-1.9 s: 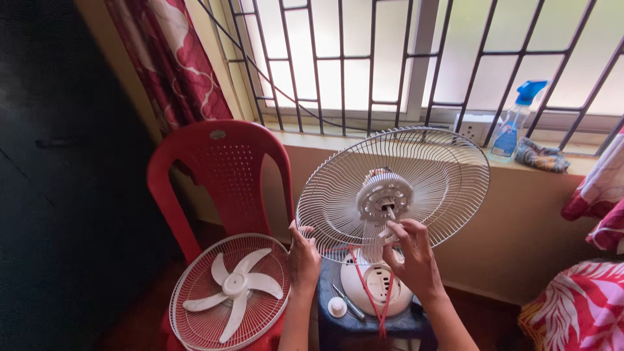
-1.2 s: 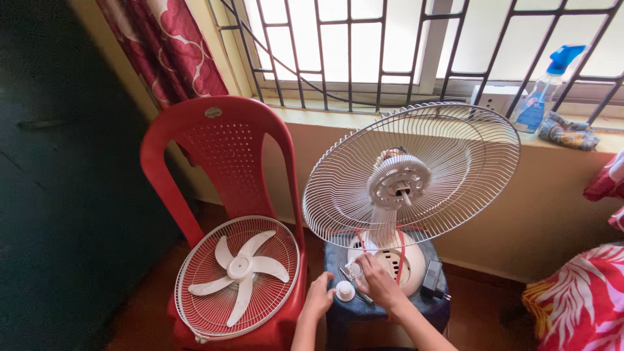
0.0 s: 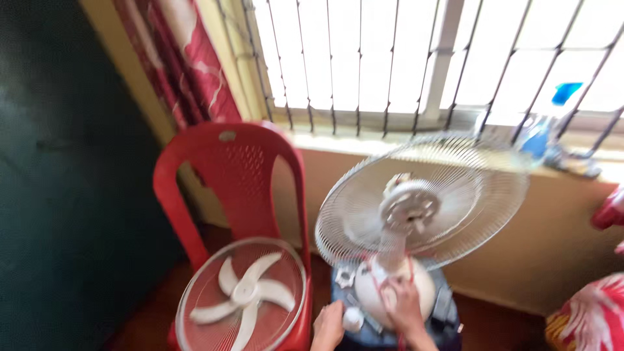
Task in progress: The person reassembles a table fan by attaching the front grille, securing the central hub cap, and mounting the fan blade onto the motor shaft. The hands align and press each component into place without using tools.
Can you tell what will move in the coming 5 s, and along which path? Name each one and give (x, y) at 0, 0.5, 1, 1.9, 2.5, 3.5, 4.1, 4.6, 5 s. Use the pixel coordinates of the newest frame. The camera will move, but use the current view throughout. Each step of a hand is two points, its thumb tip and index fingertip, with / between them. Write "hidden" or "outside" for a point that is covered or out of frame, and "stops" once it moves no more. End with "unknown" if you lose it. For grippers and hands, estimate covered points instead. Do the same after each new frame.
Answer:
white wire rear fan grille: (417, 203) (408, 215) (415, 215) (417, 212) (415, 215) (272, 265) (244, 303) (245, 299) (248, 304)
left hand: (340, 316)/(343, 307) (328, 272)/(312, 258) (317, 267)/(301, 244) (336, 255)/(303, 229) (332, 247)/(298, 224) (180, 322)/(200, 304) outside outside unknown
right hand: (382, 289)/(385, 283) (453, 270)/(460, 244) (493, 239)/(519, 211) (511, 226)/(510, 213) (517, 234)/(513, 219) (420, 272)/(411, 242) (386, 285)/(379, 283) (410, 286)/(402, 282) (426, 288)/(418, 284)

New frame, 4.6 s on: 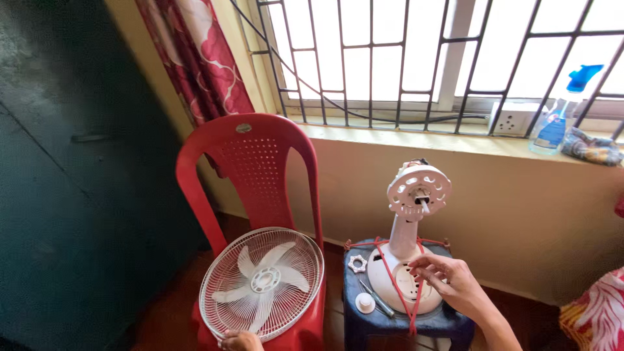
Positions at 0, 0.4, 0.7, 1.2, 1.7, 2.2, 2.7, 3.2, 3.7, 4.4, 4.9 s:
right hand: (422, 271)/(413, 267) (437, 273)/(430, 270) (446, 277)/(440, 272) (470, 245)/(464, 240) (422, 183)/(432, 171) (433, 189)/(435, 172) (430, 193)/(434, 183) (449, 203)/(435, 170) (458, 226)/(454, 186) (420, 257)/(396, 232) (409, 248)/(387, 226)

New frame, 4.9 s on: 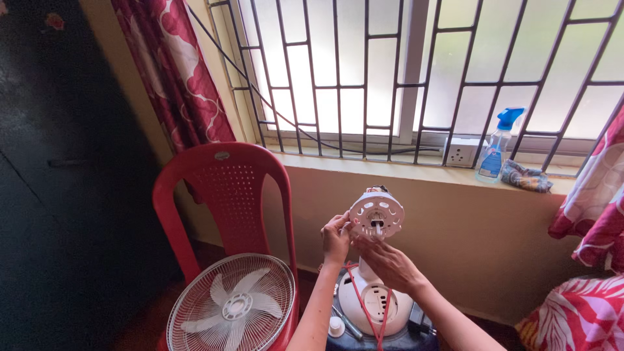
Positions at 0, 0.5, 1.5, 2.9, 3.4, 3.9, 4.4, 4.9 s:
left hand: (350, 225)/(351, 212) (346, 221)/(351, 212) (358, 226)/(354, 202) (356, 221)/(355, 196) (353, 225)/(359, 195) (342, 252)/(332, 227) (313, 276)/(313, 291) (301, 289)/(294, 305)
right hand: (375, 264)/(355, 243) (367, 255)/(350, 231) (394, 218)/(398, 196) (394, 222)/(397, 194) (394, 220)/(397, 195) (396, 247)/(418, 217) (398, 272)/(395, 269) (391, 291)/(403, 299)

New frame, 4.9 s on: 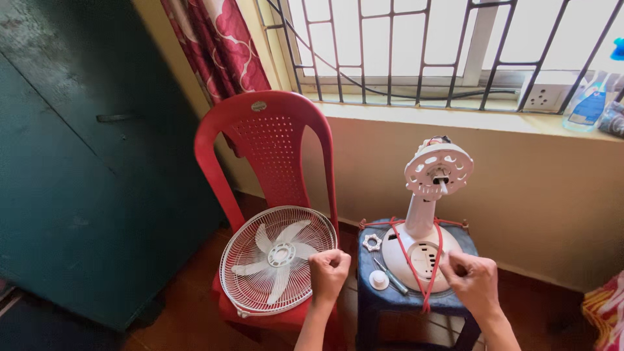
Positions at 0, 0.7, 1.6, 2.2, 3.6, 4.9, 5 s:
white wire rear fan grille: (280, 257) (280, 257) (281, 254) (260, 219) (440, 224) (443, 183) (442, 184)
left hand: (342, 249)/(335, 264) (300, 258)/(293, 270) (261, 289)/(254, 294) (195, 293)/(198, 275) (307, 227)/(323, 224) (343, 214)/(338, 192) (343, 214)/(339, 191)
right hand: (442, 258)/(456, 268) (410, 261)/(404, 253) (332, 255)/(331, 256) (344, 260)/(342, 247) (570, 242)/(556, 236) (538, 192)/(532, 188) (536, 192)/(530, 189)

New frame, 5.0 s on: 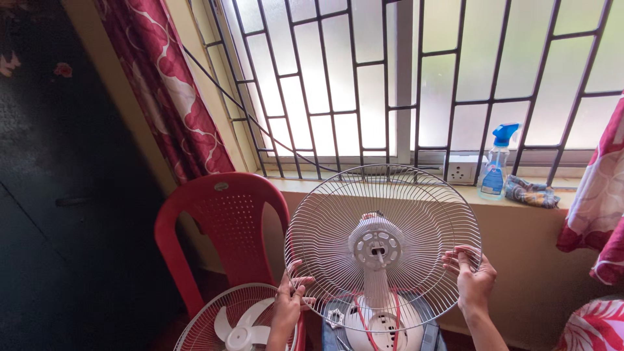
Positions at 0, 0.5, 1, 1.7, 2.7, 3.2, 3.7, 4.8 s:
left hand: (302, 285)/(296, 262) (299, 278)/(297, 261) (301, 271)/(297, 257) (317, 266)/(299, 257) (315, 258)/(311, 256) (314, 257)/(307, 259) (315, 257)/(287, 268) (368, 254)/(361, 243)
right hand: (461, 250)/(456, 247) (460, 247)/(455, 244) (460, 244)/(456, 241) (459, 243)/(454, 241) (458, 243)/(455, 241) (392, 247)/(389, 236) (385, 238)/(384, 235) (388, 235)/(386, 235)

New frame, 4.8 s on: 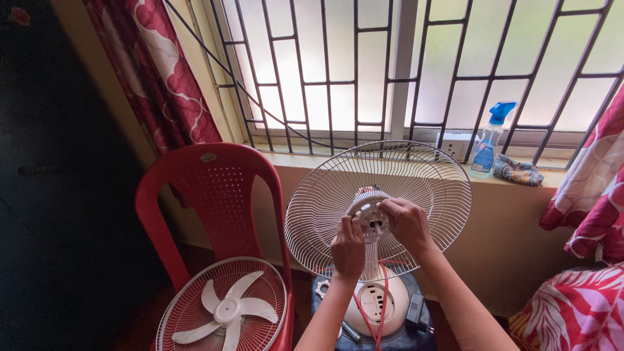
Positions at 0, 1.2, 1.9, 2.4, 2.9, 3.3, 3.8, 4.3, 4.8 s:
right hand: (383, 207)/(381, 207) (384, 209)/(380, 205) (379, 208)/(377, 208) (382, 208)/(378, 210) (385, 223)/(382, 210) (378, 211)/(379, 208) stops

